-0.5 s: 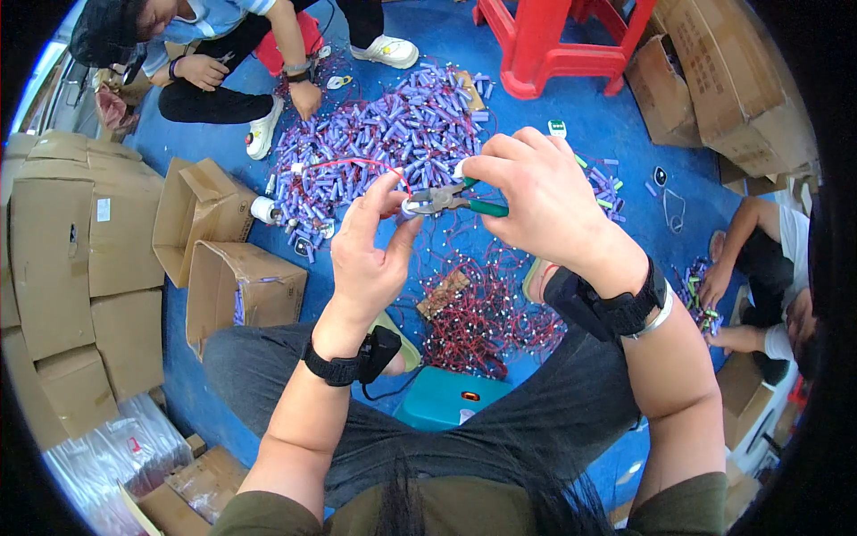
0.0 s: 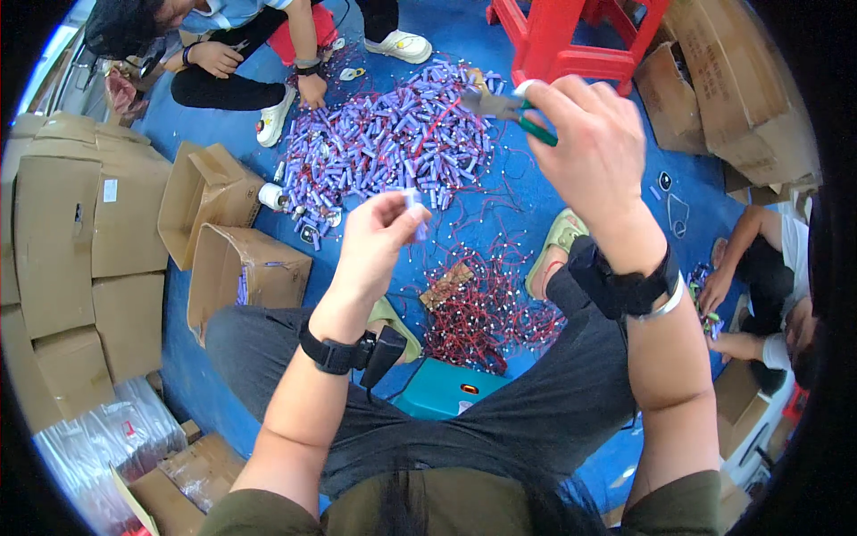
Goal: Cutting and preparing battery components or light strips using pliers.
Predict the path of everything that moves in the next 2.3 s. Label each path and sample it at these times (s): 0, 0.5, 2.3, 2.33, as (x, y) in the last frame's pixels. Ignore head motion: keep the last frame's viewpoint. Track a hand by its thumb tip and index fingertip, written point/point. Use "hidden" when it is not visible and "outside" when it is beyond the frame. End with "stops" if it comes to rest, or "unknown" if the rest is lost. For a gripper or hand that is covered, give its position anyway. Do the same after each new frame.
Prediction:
green-handled pliers: (512, 109) (478, 201) (496, 177) (505, 216)
purple cylindrical battery: (416, 214) (393, 194) (376, 222) (373, 221)
left hand: (432, 217)/(434, 213) (369, 206)/(365, 177) (369, 204)/(375, 199) (367, 203)/(373, 198)
right hand: (533, 124)/(532, 100) (499, 231)/(493, 196) (522, 197)/(525, 171) (534, 218)/(536, 197)

